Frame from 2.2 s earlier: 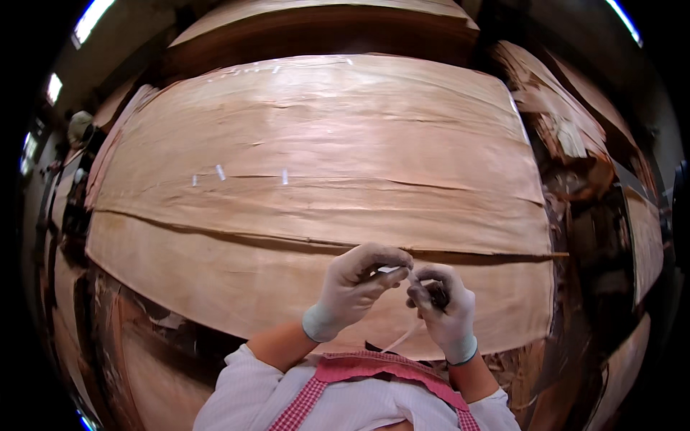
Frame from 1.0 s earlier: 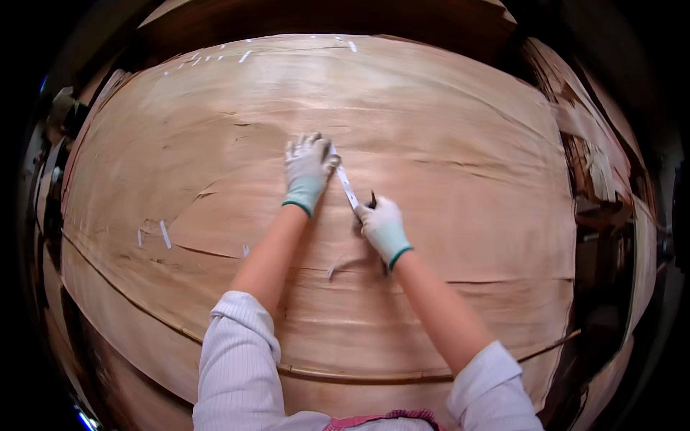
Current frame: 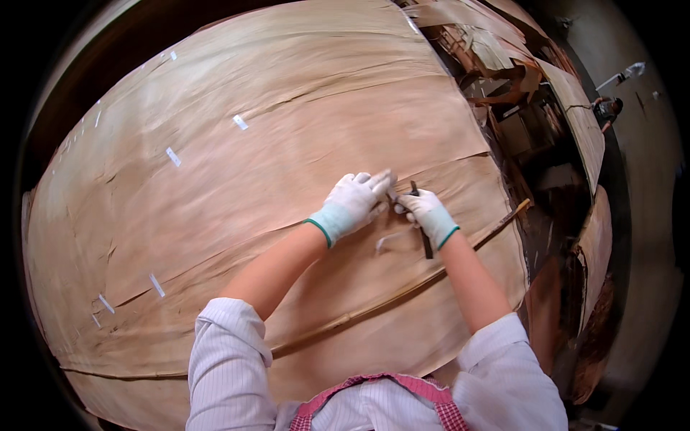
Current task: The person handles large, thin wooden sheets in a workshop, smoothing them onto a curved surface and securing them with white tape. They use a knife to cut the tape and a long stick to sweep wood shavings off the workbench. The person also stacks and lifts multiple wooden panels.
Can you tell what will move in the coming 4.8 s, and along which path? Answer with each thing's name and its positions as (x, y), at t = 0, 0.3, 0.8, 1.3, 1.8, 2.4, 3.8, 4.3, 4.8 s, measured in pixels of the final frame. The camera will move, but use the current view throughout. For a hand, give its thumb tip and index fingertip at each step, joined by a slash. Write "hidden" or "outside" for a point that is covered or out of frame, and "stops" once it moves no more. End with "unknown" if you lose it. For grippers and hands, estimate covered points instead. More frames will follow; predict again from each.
small dark knife: (422, 221) (459, 173) (579, 321) (579, 319) (592, 239) (559, 151) (471, 145) (418, 72) (428, 80)
white tape strip: (390, 221) (445, 181) (560, 330) (576, 318) (590, 238) (557, 159) (473, 158) (425, 81) (428, 85)
left hand: (382, 202)/(388, 173) (382, 199)/(385, 185) (364, 327)/(358, 313) (573, 322)/(572, 307) (592, 239)/(590, 236) (556, 162)/(553, 160) (466, 165)/(472, 178) (439, 92)/(433, 95) (433, 92)/(419, 91)
right hand: (398, 195)/(401, 204) (447, 178)/(453, 183) (576, 315)/(576, 313) (579, 315)/(579, 313) (590, 238)/(590, 235) (560, 156)/(557, 153) (476, 148)/(469, 146) (426, 77)/(421, 77) (431, 81)/(424, 80)

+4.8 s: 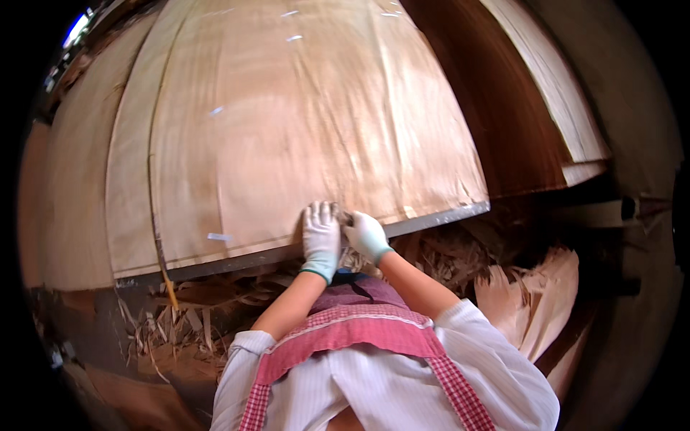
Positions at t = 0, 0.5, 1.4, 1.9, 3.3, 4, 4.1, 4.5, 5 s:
large thin wood veneer sheet: (253, 75) (253, 75) (253, 75) (244, 66) (311, 50) (414, 43) (428, 38) (431, 34) (405, 63)
long bamboo stick: (153, 124) (153, 124) (146, 145) (145, 128) (278, 272) (566, 109) (581, 183) (563, 180) (549, 189)
small dark knife: (347, 219) (335, 155) (294, 250) (206, 244) (273, 209) (579, 165) (587, 158) (565, 141) (551, 139)
white tape strip: (340, 218) (320, 159) hidden hidden hidden hidden hidden hidden hidden
left hand: (330, 222)/(331, 204) (303, 163)/(303, 154) (187, 287)/(185, 283) (126, 256)/(126, 258) (297, 277)/(285, 273) (455, 225)/(459, 210) (459, 203)/(462, 191) (462, 169)/(455, 165) (447, 167)/(425, 177)
right hand: (344, 220)/(349, 217) (327, 160)/(343, 164) (284, 257)/(286, 258) (197, 256)/(206, 255) (262, 212)/(273, 206) (580, 139)/(574, 143) (583, 142)/(579, 146) (558, 141)/(559, 144) (545, 138)/(545, 141)

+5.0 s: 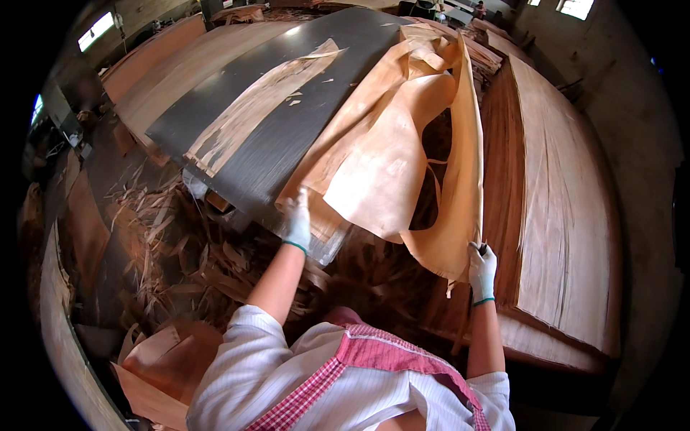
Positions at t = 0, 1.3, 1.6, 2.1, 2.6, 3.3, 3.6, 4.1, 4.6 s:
large thin wood veneer sheet: (394, 140) (404, 134) (414, 146) (448, 135) (480, 140) (546, 158) (566, 162) (588, 176) (600, 219)
long bamboo stick: (461, 329) (441, 321) (444, 332) (436, 338) (466, 356) (496, 364) (515, 352) (552, 339) (589, 368)
small dark knife: (482, 250) (462, 253) (463, 256) hidden hidden hidden hidden (589, 303) (614, 335)
left hand: (300, 188)/(291, 194) (361, 192)/(365, 191) (374, 186)/(377, 182) (536, 227)/(529, 229) (569, 269)/(566, 271) (604, 314)/(597, 310) (616, 316)/(611, 313) (654, 283)/(651, 278) (611, 318)/(611, 313)
right hand: (471, 243)/(470, 248) (454, 249)/(454, 254) (458, 252)/(458, 258) (443, 268)/(448, 261) (531, 281)/(514, 273) (558, 311)/(553, 291) (580, 295)/(578, 281) (598, 285)/(594, 289) (620, 319)/(616, 325)

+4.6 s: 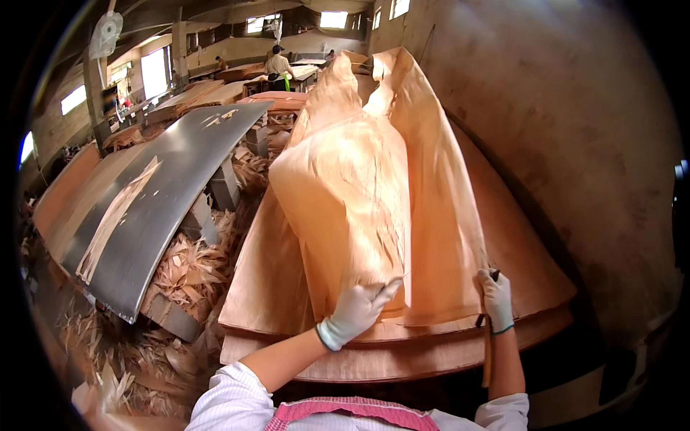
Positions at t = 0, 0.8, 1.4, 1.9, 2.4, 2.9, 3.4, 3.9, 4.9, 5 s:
large thin wood veneer sheet: (383, 178) (377, 224) (392, 218) (402, 214) (409, 219) (411, 218) (427, 215) (404, 201) (389, 199) (385, 201)
small dark knife: (488, 296) (556, 252) (553, 251) (569, 281) (576, 274) (579, 268) (587, 273) (561, 247) (558, 267) (557, 268)
left hand: (392, 290)/(395, 282) (407, 354)/(407, 348) (289, 287)/(286, 288) (249, 302)/(244, 303) (219, 317)/(205, 309) (218, 325)/(196, 313) (208, 308)/(192, 284) (218, 285)/(216, 272) (229, 323)/(221, 310) (229, 332)/(220, 319)
right hand: (482, 269)/(480, 281) (549, 253)/(554, 256) (551, 254)/(556, 252) (565, 280)/(569, 278) (571, 276)/(576, 272) (570, 269)/(575, 271) (579, 275)/(583, 276) (557, 252)/(563, 252) (554, 269)/(559, 265) (553, 269)/(558, 265)

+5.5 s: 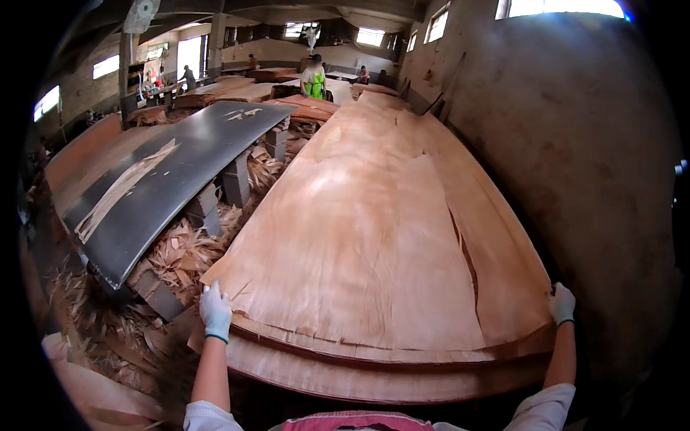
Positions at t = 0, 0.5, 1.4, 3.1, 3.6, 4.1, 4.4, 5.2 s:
large thin wood veneer sheet: (377, 215) (385, 216) (372, 225) (388, 225) stops
long bamboo stick: hidden hidden hidden (534, 362) (557, 367) (583, 335) (580, 324) (536, 231)
small dark knife: (553, 290) (552, 295) (538, 302) hidden hidden hidden hidden (582, 336)
left hand: (223, 296)/(216, 282) (227, 307)/(226, 298) (222, 298)/(219, 289) (318, 335)/(308, 317) (380, 376)/(392, 355) unknown
right hand: (549, 292)/(554, 291) (549, 299)/(556, 296) (536, 304)/(542, 303) (528, 369)/(536, 360) (561, 405)/(566, 405) (583, 336)/(590, 336) (578, 328)/(585, 325) (580, 335)/(585, 339)

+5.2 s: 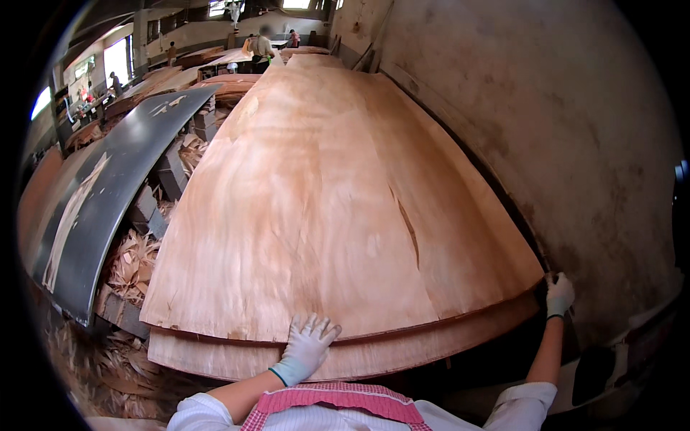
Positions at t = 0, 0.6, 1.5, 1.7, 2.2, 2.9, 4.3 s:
long bamboo stick: (480, 167) (384, 177) (212, 196) (211, 198) (138, 214) (110, 191) (100, 222)
small dark knife: (553, 278) (443, 309) (301, 363) (288, 373) (176, 381) (135, 369) (89, 267)
left hand: (327, 348)/(336, 327) (330, 345)/(335, 323) (190, 345)/(194, 351) (191, 343)/(189, 349) (136, 334)/(136, 340) (114, 250)/(113, 260) (66, 339)/(70, 335)
right hand: (550, 277)/(557, 282) (426, 307)/(429, 317) (285, 362)/(287, 371) (275, 373)/(275, 382) (166, 381)/(172, 389) (127, 368)/(134, 376) (85, 261)/(89, 267)

